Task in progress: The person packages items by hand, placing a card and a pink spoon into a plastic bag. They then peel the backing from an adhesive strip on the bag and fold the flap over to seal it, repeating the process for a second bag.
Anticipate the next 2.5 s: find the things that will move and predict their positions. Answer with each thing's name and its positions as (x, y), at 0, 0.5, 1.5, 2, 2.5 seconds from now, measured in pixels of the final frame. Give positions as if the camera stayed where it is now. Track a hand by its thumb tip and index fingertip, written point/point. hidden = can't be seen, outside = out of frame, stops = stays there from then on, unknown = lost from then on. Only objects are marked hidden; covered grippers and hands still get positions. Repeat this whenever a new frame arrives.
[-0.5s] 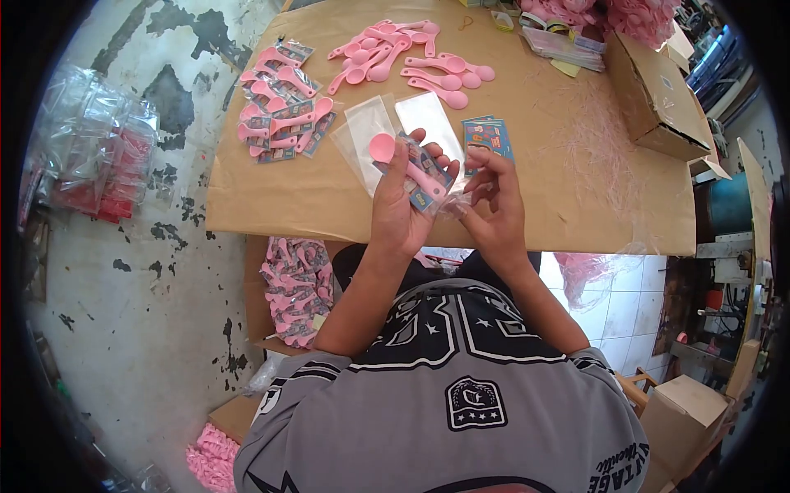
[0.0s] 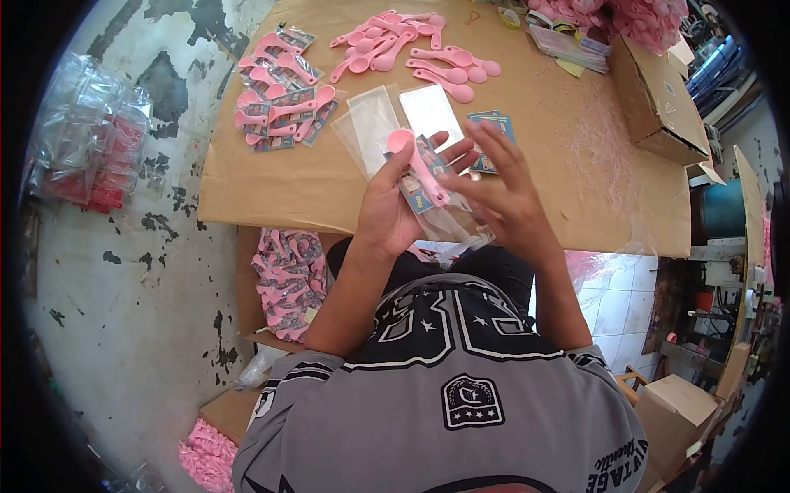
clear plastic bag with card and pink spoon: (427, 182) (464, 202) (444, 226) (454, 218) (442, 209)
thin adhesive backing strip: hidden hidden (448, 192) (573, 127) hidden
left hand: (403, 138)/(446, 135) (451, 173)/(458, 149) (452, 204)/(444, 157) (460, 193)/(458, 163) (436, 183)/(440, 162)
right hand: (470, 198)/(451, 183) (474, 193)/(480, 144) (463, 165)/(461, 152) (577, 121)/(579, 120) (468, 182)/(462, 180)

